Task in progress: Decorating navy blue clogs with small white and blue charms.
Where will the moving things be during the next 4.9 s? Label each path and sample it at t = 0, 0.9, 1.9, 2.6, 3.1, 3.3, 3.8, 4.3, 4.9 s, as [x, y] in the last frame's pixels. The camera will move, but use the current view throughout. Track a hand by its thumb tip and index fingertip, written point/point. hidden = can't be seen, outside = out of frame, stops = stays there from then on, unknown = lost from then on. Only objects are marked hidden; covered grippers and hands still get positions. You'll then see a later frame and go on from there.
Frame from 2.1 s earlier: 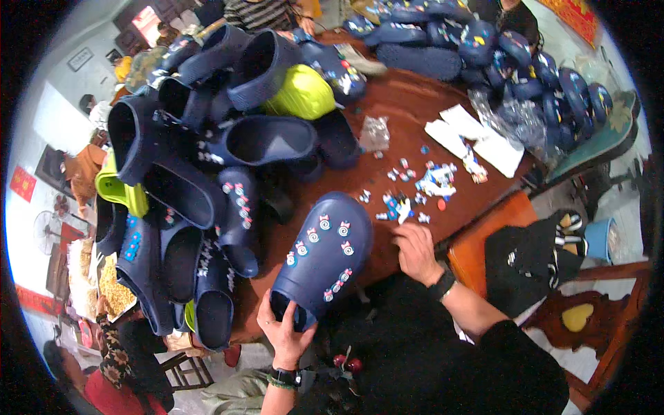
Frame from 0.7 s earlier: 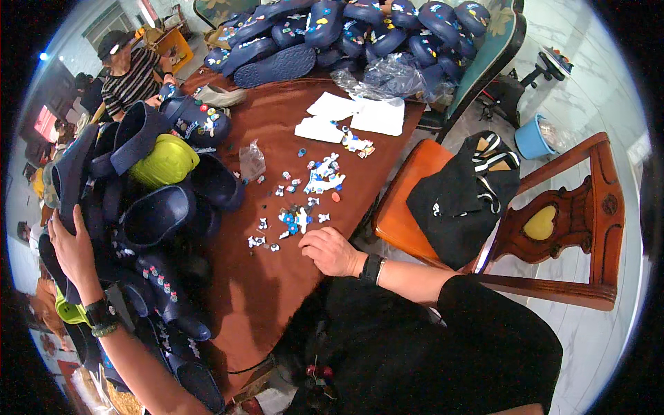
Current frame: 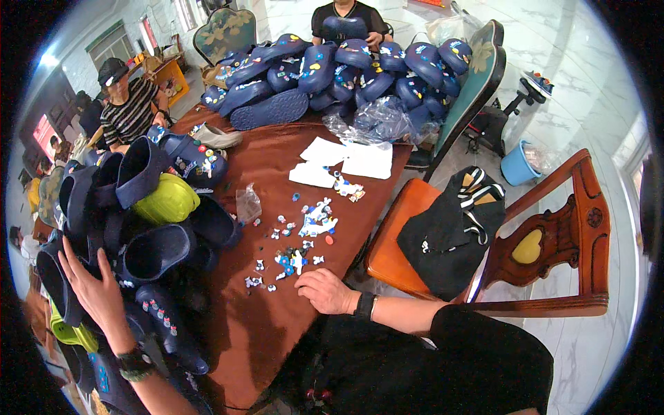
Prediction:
navy clog with assorted charms: [316, 68] [316, 68] [321, 69] [307, 120] [276, 304] [259, 339] [235, 368] [238, 355] [239, 353]
white and blue cartoon charm: hidden hidden [305, 69] [295, 127] [296, 315] [280, 349] [260, 367] [256, 364] [250, 337]
yellow heart charm: [315, 66] [315, 66] [315, 66] [333, 108] [291, 260] [259, 302] [234, 334] [233, 325] [234, 324]
blue flower charm: hidden hidden hidden [340, 124] [319, 260] [287, 297] [253, 324] [250, 316] [250, 314]
blue flower charm: hidden hidden hidden [317, 96] [267, 272] [242, 318] [227, 348] [226, 341] [227, 340]
lollipop charm with pink bow: hidden hidden hidden hidden [308, 247] [272, 286] [254, 300] [238, 312] [239, 311]
lollipop charm with pink bow: hidden hidden hidden [323, 132] [320, 284] [294, 317] hidden hidden hidden
right hand: [310, 297]/[303, 292] [311, 297]/[303, 293] [314, 77]/[336, 87] [351, 114]/[342, 116] [309, 237]/[300, 238] [271, 277]/[266, 277] [262, 340]/[254, 323] [276, 366]/[254, 355] [264, 328]/[258, 331]

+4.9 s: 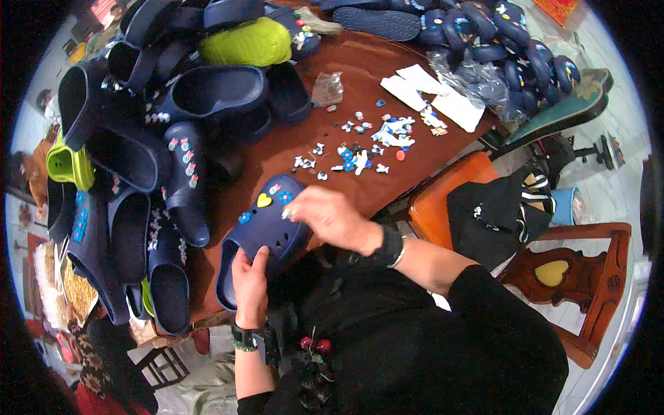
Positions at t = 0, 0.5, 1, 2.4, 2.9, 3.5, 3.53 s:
navy clog with assorted charms: [265, 230] [264, 232] [266, 229] [259, 245] [256, 248] [265, 243] [264, 240]
white and blue cartoon charm: [287, 215] [395, 129] [396, 130] hidden hidden hidden hidden
yellow heart charm: [265, 200] [263, 201] [263, 203] [265, 218] [258, 218] [286, 153] [295, 152]
blue flower charm: [284, 197] [285, 198] [286, 200] hidden hidden [295, 214] [296, 214]
blue flower charm: [245, 218] [244, 218] [243, 222] [248, 241] [247, 239] [251, 241] [252, 242]
lollipop charm with pink bow: [274, 189] [273, 189] [273, 191] hidden hidden [282, 205] [282, 205]
lollipop charm with pink bow: hidden [292, 216] [292, 219] hidden hidden [301, 234] [301, 233]
left hand: [264, 246]/[261, 235] [261, 235]/[258, 227] [262, 241]/[259, 233] [274, 260]/[266, 250] [270, 258]/[267, 249] [275, 262]/[271, 256] [275, 261]/[271, 254]
right hand: [299, 214]/[290, 215] [399, 133]/[396, 127] [299, 238]/[298, 209] [279, 236]/[260, 207] [264, 223]/[258, 215] [291, 151]/[285, 153] [297, 151]/[291, 152]

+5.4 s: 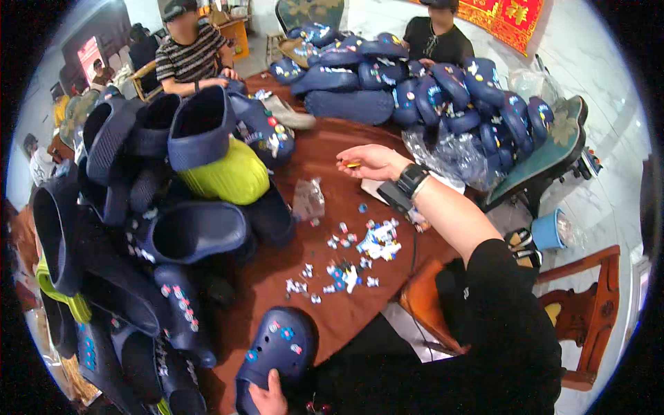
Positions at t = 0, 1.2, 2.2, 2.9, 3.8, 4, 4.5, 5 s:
navy clog with assorted charms: [278, 353] [280, 343] [298, 339] [279, 354] [291, 368] [291, 367] [298, 350] [303, 354]
blue flower charm: [287, 333] [278, 337] hidden [285, 333] hidden hidden [327, 329] [326, 329]
blue flower charm: [252, 356] [245, 357] hidden [252, 356] [291, 350] [289, 347] [285, 346] [284, 349]
lollipop charm with pink bow: [274, 326] [266, 329] hidden [272, 327] hidden hidden [315, 320] [315, 321]
lollipop charm with pink bow: [296, 349] [287, 353] hidden [295, 348] hidden hidden [331, 345] [332, 347]
left hand: [273, 370]/[264, 364] [268, 371]/[256, 365] [253, 340]/[246, 333] [274, 370]/[262, 364] [315, 370]/[307, 358] [313, 368]/[301, 354] [308, 366]/[296, 354] [307, 368]/[292, 355]
right hand: [344, 156]/[339, 158] [416, 357]/[419, 349] [396, 342]/[397, 343] [396, 313]/[395, 311] [322, 363]/[297, 344] [313, 363]/[285, 347] [333, 328]/[325, 305] [332, 346]/[324, 319]

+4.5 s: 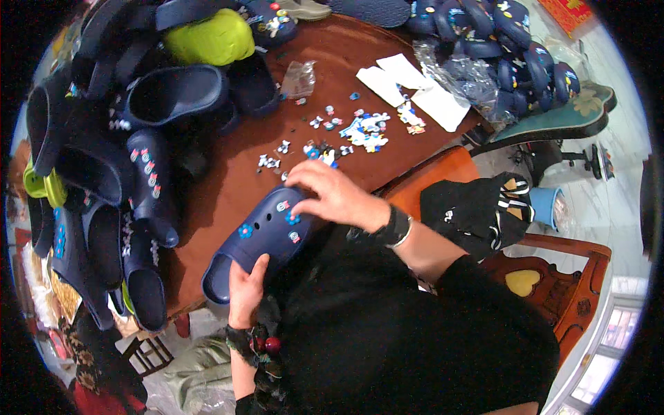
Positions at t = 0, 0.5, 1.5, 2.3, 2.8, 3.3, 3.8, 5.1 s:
blue flower charm: [293, 218] [293, 218] [273, 214] [287, 209] [291, 211] [292, 210] [287, 204] [328, 156]
blue flower charm: [246, 230] [245, 233] [230, 232] [242, 227] [246, 230] [248, 228] [245, 224] [248, 223]
lollipop charm with pink bow: [282, 205] [282, 207] [262, 205] [276, 199] [279, 201] [282, 199] [277, 196] [273, 194]
lollipop charm with pink bow: [294, 237] [295, 239] [278, 235] [291, 229] [295, 231] [297, 230] stops
left hand: [266, 256]/[257, 241] [264, 258]/[253, 242] [246, 254]/[237, 241] [260, 249]/[251, 236] [266, 252]/[260, 240] [268, 251]/[264, 239] [266, 246]/[266, 235] [268, 244]/[267, 236]
right hand: [296, 213]/[291, 185] [292, 234]/[287, 200] [330, 200]/[327, 173] [326, 201]/[323, 179] [307, 227]/[308, 201] [302, 223]/[297, 190] [294, 211]/[289, 195] [282, 197]/[278, 190]

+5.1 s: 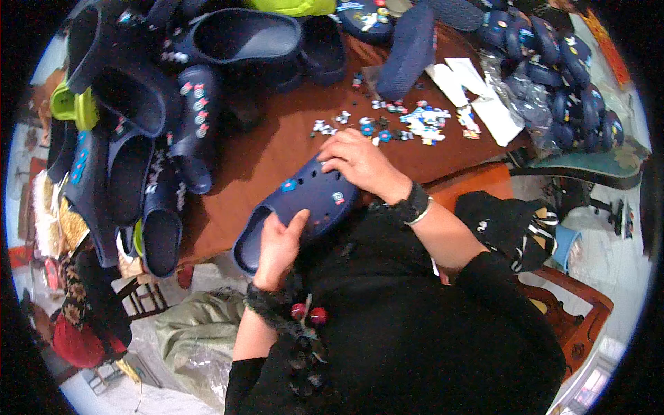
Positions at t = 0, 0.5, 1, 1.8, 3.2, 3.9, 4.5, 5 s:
blue flower charm: [288, 186] [288, 187] [287, 186] [286, 186] [284, 191] [413, 142] stops
lollipop charm with pink bow: [322, 162] [355, 129] hidden hidden hidden hidden hidden hidden
lollipop charm with pink bow: [338, 198] [338, 201] [336, 200] [342, 175] hidden hidden hidden hidden
left hand: [306, 211]/[305, 203] [305, 213]/[305, 204] [303, 212]/[304, 202] [302, 214]/[300, 203] [304, 227]/[302, 216] [297, 218]/[289, 201] [281, 213]/[277, 200] [286, 212]/[284, 200]
right hand: [331, 166]/[328, 159] [361, 132]/[363, 130] [370, 166]/[375, 145] [347, 177]/[346, 177] [286, 194]/[286, 194] [409, 148]/[411, 139] [397, 106]/[398, 101] [333, 119]/[341, 107]

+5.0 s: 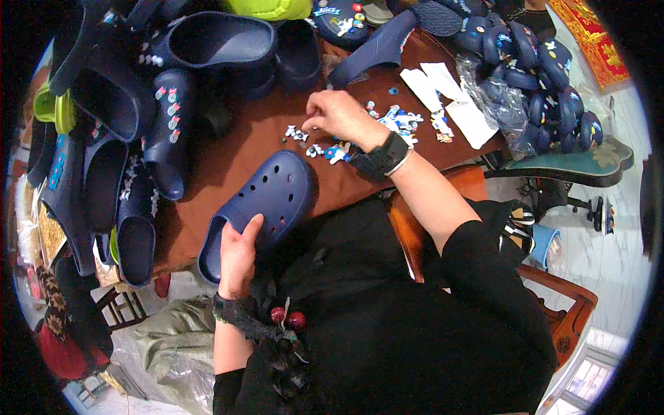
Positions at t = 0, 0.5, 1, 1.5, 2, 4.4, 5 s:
small white bunny charm: [300, 136] [309, 121] [302, 150] [293, 176] [288, 181] [296, 189] [296, 186]
small white bunny charm: hidden hidden hidden [321, 121] [321, 121] [283, 180] [283, 178]
left hand: [259, 217]/[257, 205] [261, 217]/[260, 203] [262, 217]/[261, 205] [263, 216]/[263, 205] [262, 216]/[263, 207] [268, 228]/[267, 220] [267, 228]/[263, 218]
right hand: [307, 124]/[316, 112] [311, 123]/[312, 117] [307, 148]/[303, 146] [300, 174]/[303, 169] [290, 180]/[296, 173] [286, 184]/[274, 156] [300, 137]/[297, 119]

